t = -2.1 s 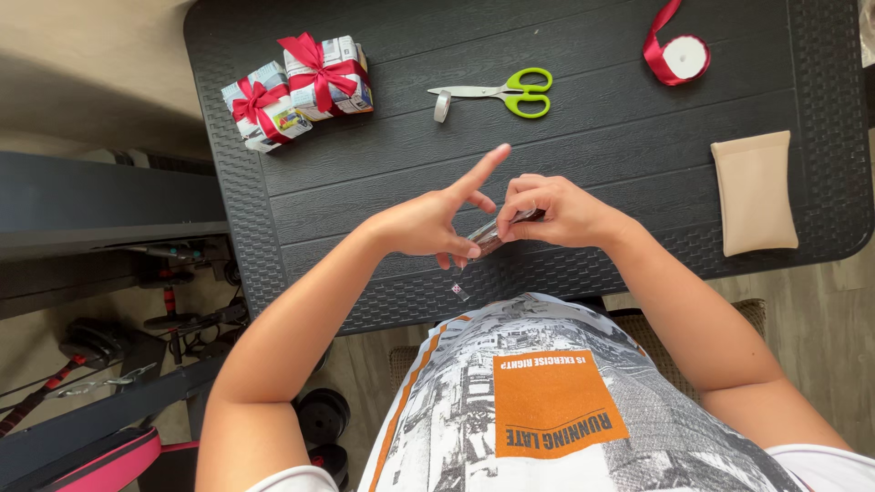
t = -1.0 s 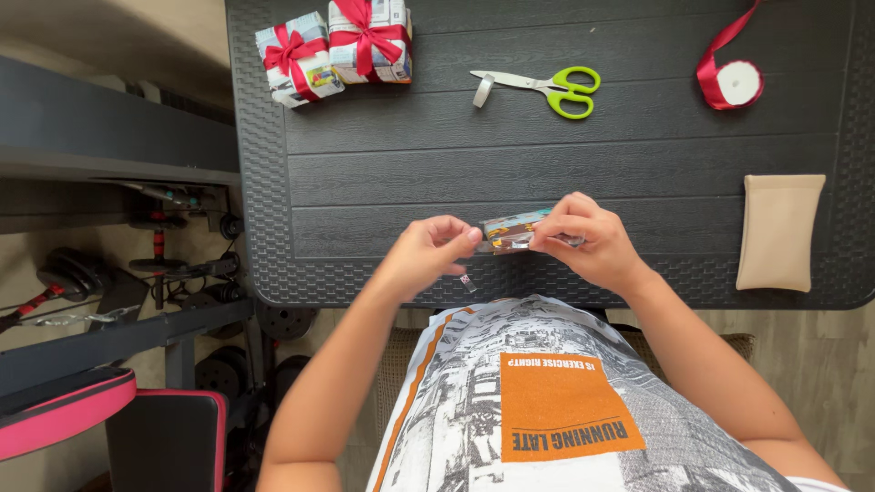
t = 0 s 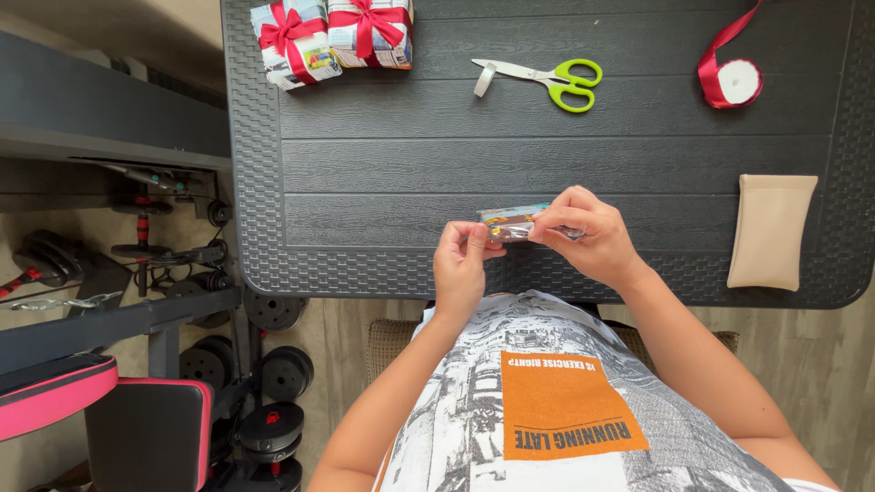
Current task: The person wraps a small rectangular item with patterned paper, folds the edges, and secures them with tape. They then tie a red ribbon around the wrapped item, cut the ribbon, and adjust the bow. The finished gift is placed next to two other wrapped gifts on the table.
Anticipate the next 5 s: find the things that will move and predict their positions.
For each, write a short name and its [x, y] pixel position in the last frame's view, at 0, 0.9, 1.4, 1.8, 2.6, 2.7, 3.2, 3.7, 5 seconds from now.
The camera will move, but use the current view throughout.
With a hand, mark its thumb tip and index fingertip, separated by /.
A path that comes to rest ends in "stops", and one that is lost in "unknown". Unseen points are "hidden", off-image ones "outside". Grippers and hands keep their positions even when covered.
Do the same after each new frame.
small flat package wrapped in patterned paper: [520, 224] [525, 231] [525, 226] [529, 226] [528, 188] [527, 186] [527, 188] [504, 175] [514, 173]
left hand: [479, 227]/[485, 233] [518, 244]/[507, 197] [518, 246]/[516, 210] [547, 239]/[525, 217] [510, 149]/[498, 140] [517, 146]/[508, 111] [531, 159]/[543, 92] [551, 188]/[566, 136] [552, 215]/[525, 206]
right hand: [535, 239]/[534, 228] [525, 248]/[521, 228] [524, 242]/[530, 211] [523, 240]/[559, 195] [521, 196]/[547, 185] [518, 194]/[535, 178] [514, 183]/[524, 177] [528, 179]/[529, 174] [504, 193]/[522, 178]

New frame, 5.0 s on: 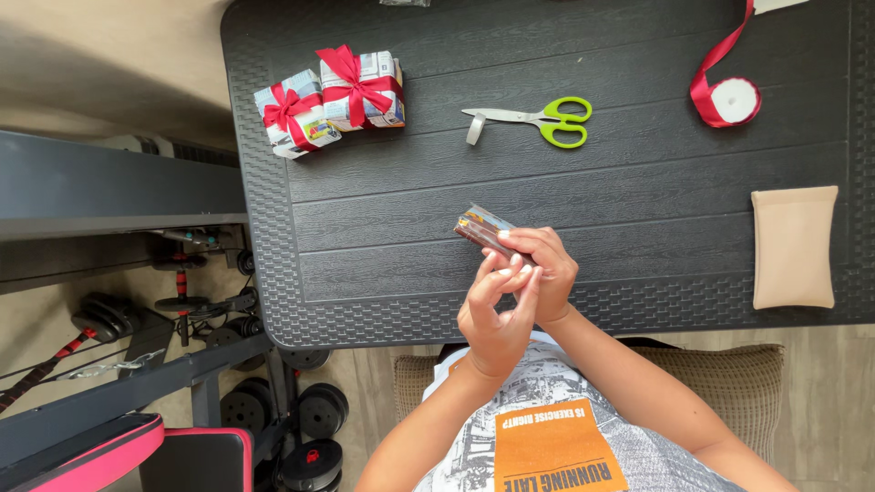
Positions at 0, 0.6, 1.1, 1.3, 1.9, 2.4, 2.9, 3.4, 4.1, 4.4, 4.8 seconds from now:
small flat package wrapped in patterned paper: [496, 235] [495, 235] [498, 236] [504, 238] [503, 246] [478, 220] [462, 221] [454, 224] [454, 229] stops
left hand: [538, 273]/[507, 273] [533, 275]/[494, 271] [535, 259]/[507, 247] [540, 253]/[504, 225] [502, 249]/[492, 233] [478, 245]/[493, 255] [449, 238]/[457, 235] [461, 242]/[450, 231] [441, 240]/[443, 231] [444, 237]/[441, 231] [442, 224]/[446, 204]
right hand: [490, 251]/[505, 238] [490, 254]/[504, 240] [494, 247]/[509, 229] [494, 248]/[508, 231] [506, 263]/[505, 242] [502, 245]/[502, 181] [474, 244]/[463, 224] [461, 245]/[450, 236] [469, 222]/[444, 200] [468, 221]/[449, 210] [467, 223]/[452, 216]

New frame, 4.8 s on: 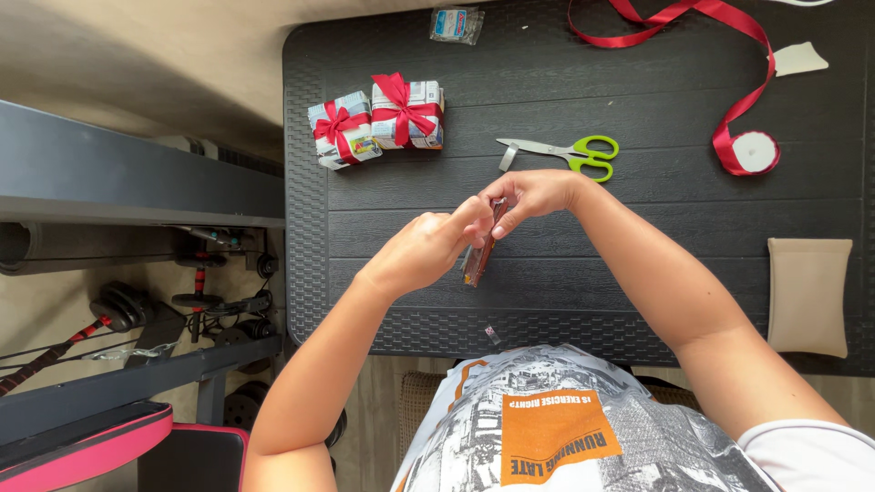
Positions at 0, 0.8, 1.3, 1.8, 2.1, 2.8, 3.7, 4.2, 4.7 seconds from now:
left hand: [479, 233]/[484, 215] [494, 226]/[497, 220] [490, 224]/[493, 222] [472, 237]/[482, 224] [469, 231]/[470, 225] [464, 227]/[463, 220] [475, 211]/[480, 207] stops
right hand: [497, 237]/[482, 229] [500, 242]/[486, 234] [500, 244]/[486, 234] [497, 244]/[484, 236] [491, 246]/[483, 179] [481, 264]/[482, 241] [480, 264]/[483, 245] [477, 261]/[483, 244] [478, 269]/[483, 238]

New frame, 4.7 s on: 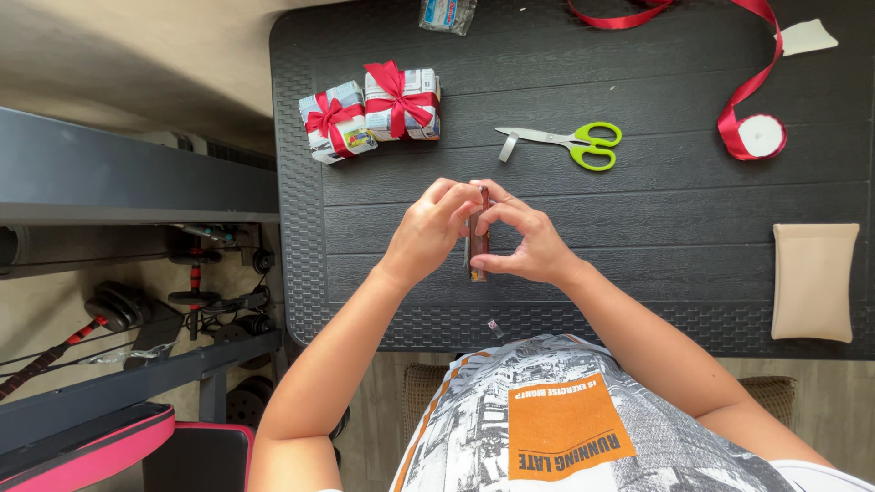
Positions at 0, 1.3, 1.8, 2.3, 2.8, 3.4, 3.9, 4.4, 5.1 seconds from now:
left hand: [473, 207]/[477, 198] [465, 217]/[464, 203] [460, 214]/[460, 203] [469, 214]/[469, 204] stops
right hand: [478, 264]/[482, 232] [484, 249]/[463, 197] [476, 245]/[486, 234] [494, 260]/[484, 245] [475, 255]/[482, 243] [477, 254]/[482, 240] [475, 253]/[485, 237] [475, 249]/[483, 223] [473, 253]/[482, 203]

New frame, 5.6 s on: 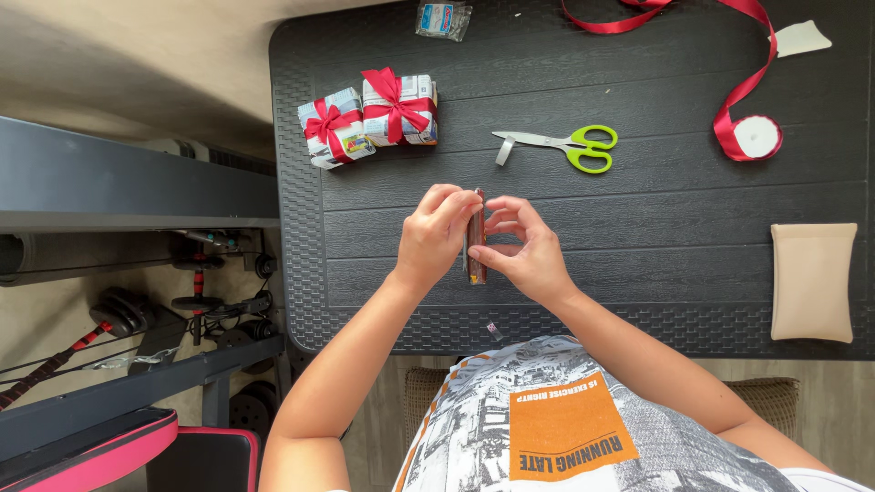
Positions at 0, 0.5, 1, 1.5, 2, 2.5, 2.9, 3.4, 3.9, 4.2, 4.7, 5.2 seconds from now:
left hand: [476, 207]/[475, 198] [472, 207]/[472, 198] [474, 216]/[478, 200] [473, 223]/[477, 200] [469, 222]/[476, 205] [465, 203]/[466, 194] [444, 196]/[437, 166] [457, 216]/[458, 203] [454, 224]/[458, 209] [454, 218]/[456, 207] [458, 225]/[459, 210] [466, 217]/[462, 211]
right hand: [473, 252]/[486, 205] [473, 249]/[476, 211] [472, 250]/[478, 208] [470, 250]/[486, 219] [466, 251]/[469, 231] [462, 251]/[464, 229] [464, 252]/[465, 228] [466, 251]/[468, 236] [467, 250]/[470, 238] [466, 252]/[465, 215] [466, 251]/[464, 214] [472, 250]/[482, 198]

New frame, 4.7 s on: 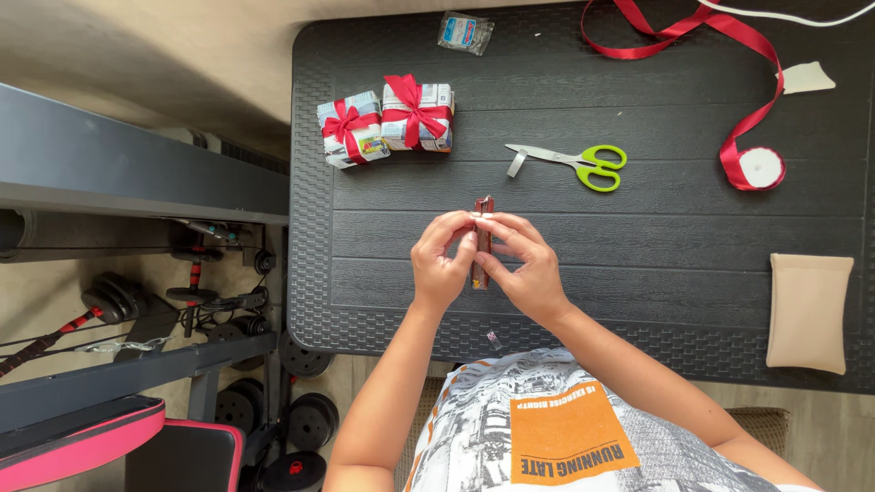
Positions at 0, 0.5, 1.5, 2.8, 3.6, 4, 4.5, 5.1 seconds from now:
small strip of clear tape: [480, 216] hidden hidden hidden hidden hidden [501, 206] [500, 208]
left hand: [471, 230]/[473, 216] [479, 223]/[476, 217] [494, 235]/[489, 227] [486, 228]/[484, 225] [485, 227]/[483, 222] [489, 226]/[487, 220] [497, 227]/[490, 197] [494, 224]/[491, 207]
right hand: [477, 256]/[478, 220] [483, 256]/[496, 206] [500, 227]/[495, 229] [496, 222]/[485, 217] [500, 224]/[493, 213] [500, 237]/[495, 212] [502, 225]/[503, 211] [500, 222]/[503, 211]

